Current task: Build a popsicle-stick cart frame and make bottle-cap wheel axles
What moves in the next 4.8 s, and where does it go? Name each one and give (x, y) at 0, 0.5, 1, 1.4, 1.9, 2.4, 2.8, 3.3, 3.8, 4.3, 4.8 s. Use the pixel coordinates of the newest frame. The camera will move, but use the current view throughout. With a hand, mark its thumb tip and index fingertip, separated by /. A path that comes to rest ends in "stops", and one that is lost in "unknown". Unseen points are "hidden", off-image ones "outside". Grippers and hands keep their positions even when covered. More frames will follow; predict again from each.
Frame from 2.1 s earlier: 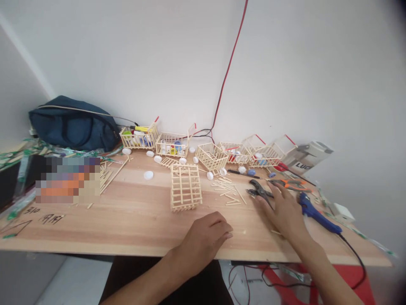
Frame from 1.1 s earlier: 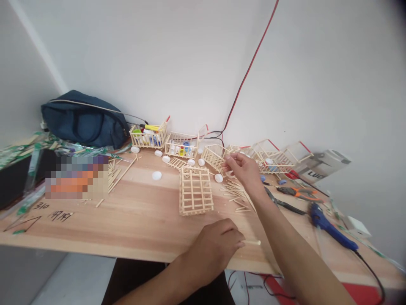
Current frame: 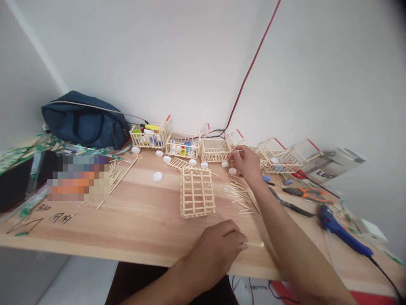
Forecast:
short wooden stick: (253, 244) (244, 229) (239, 229) (231, 230) (194, 160) (168, 146) (173, 150) (172, 152) (172, 150) (172, 152) (175, 155)
short wooden stick: hidden (242, 239) (243, 228) (235, 230) (243, 211) (234, 185) (229, 180) (227, 182) (228, 185) (227, 191) (219, 196)
left hand: (249, 246)/(250, 251) (242, 234)/(243, 239) (241, 236)/(238, 245) (231, 238)/(227, 249) (199, 161)/(199, 166) (176, 148)/(175, 148) (179, 151)/(178, 151) (178, 152)/(177, 150) (178, 152)/(177, 150) (178, 153)/(177, 152) (181, 155)/(177, 154)
right hand: (234, 151)/(231, 151) (253, 192)/(243, 196) (242, 231)/(239, 236) (232, 231)/(232, 240) (247, 201)/(241, 208) (235, 179)/(229, 188) (228, 182)/(224, 183) (228, 184)/(223, 189) (229, 186)/(224, 190) (227, 190)/(226, 200) (216, 195)/(220, 203)

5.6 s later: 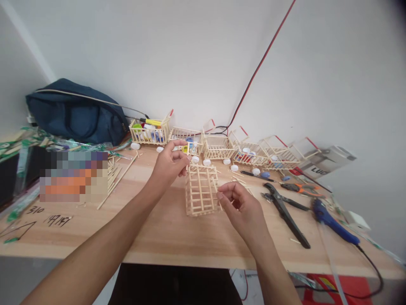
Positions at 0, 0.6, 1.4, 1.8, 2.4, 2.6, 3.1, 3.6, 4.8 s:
short wooden stick: (188, 156) (190, 158) (193, 160) (190, 154) (197, 163) (213, 231) (195, 244) (193, 247) (167, 190)
short wooden stick: (218, 195) (220, 193) (227, 194) (235, 194) (251, 213) (246, 218) (196, 243) (197, 246) (170, 191)
left hand: (193, 160)/(187, 147) (194, 158)/(190, 147) (198, 155)/(196, 157) (195, 153)/(192, 155) (200, 163)/(197, 167) (211, 233)/(201, 245) (197, 248)/(200, 251) (201, 245)/(200, 255) (170, 193)/(163, 191)
right hand: (219, 193)/(220, 193) (219, 192)/(217, 193) (225, 194)/(226, 201) (234, 196)/(235, 205) (246, 213)/(246, 221) (242, 219)/(240, 226) (198, 251)/(196, 256) (201, 252)/(195, 264) (188, 249)/(187, 257)

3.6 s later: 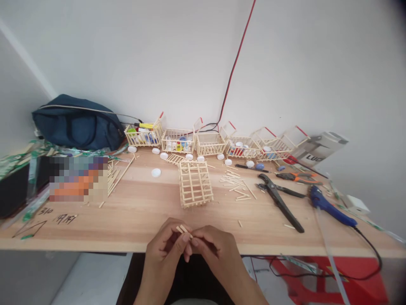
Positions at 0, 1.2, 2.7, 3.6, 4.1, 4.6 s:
short wooden stick: (181, 231) (161, 187) (155, 192) stops
short wooden stick: (187, 231) (164, 188) (158, 193) stops
medium wooden stick: hidden hidden hidden (140, 183) (128, 183) (128, 183)
long wooden stick: (118, 180) (118, 180) (118, 180) (118, 180) (118, 180) (119, 157)
left hand: (190, 230)/(191, 240) (166, 189)/(159, 189) (103, 181)/(105, 184) (134, 190)/(137, 191) (113, 177)/(114, 179) (108, 167)/(111, 173)
right hand: (192, 238)/(188, 250) (183, 237)/(182, 245) (184, 237)/(182, 245) (225, 208)/(222, 216) (216, 210)/(216, 220) (217, 209)/(215, 217)

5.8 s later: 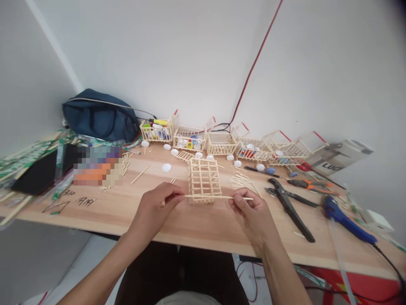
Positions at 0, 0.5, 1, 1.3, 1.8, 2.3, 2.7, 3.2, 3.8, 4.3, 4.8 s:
long wooden stick: (206, 197) (215, 191) stops
left hand: (182, 196)/(183, 198) (186, 191)/(187, 193) stops
right hand: (233, 194)/(233, 200) (238, 190)/(237, 191) (229, 193)/(225, 192) (229, 192)/(226, 194) stops

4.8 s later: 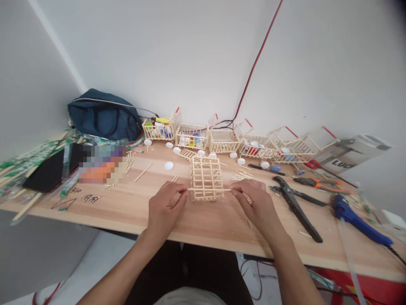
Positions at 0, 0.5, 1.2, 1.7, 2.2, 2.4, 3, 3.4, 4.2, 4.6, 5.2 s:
long wooden stick: (216, 190) (216, 189) (216, 190) (217, 160) (214, 159) (213, 159) (213, 158) (213, 159) (219, 164) (212, 189) (217, 233)
left hand: (184, 192)/(189, 191) (184, 191)/(188, 191) (184, 192)/(188, 191) (188, 160)/(191, 160) (188, 160)/(190, 160) (187, 160)/(189, 160) (185, 160)/(188, 160) (186, 160)/(188, 160) (211, 169)/(215, 159) (212, 193)/(212, 198) (212, 236)/(216, 242)
right hand: (234, 190)/(231, 193) (234, 191)/(231, 194) (234, 191)/(231, 194) (233, 161)/(231, 166) (227, 160)/(227, 165) (227, 160)/(227, 165) (226, 160)/(225, 164) (226, 160)/(224, 163) (226, 164)/(223, 167) (221, 191)/(222, 197) (261, 243)/(251, 228)

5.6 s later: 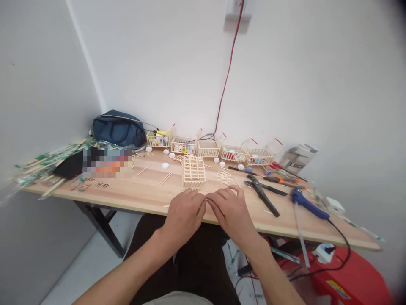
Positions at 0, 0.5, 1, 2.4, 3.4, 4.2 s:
black cutting pliers: (262, 195) (262, 195) (262, 195) (275, 178) (259, 187) (246, 198)
long wooden stick: (203, 199) (206, 205) (199, 205) (213, 188) (227, 178) (231, 181)
left hand: (202, 201)/(202, 208) (204, 206)/(204, 211) (195, 206)/(197, 211) (214, 193)/(213, 201) (229, 180)/(226, 186) (230, 184)/(227, 185)
right hand: (210, 199)/(206, 202) (212, 205)/(208, 207) (205, 205)/(201, 207) (271, 180)/(272, 185) (255, 190)/(243, 196) (241, 200)/(237, 204)

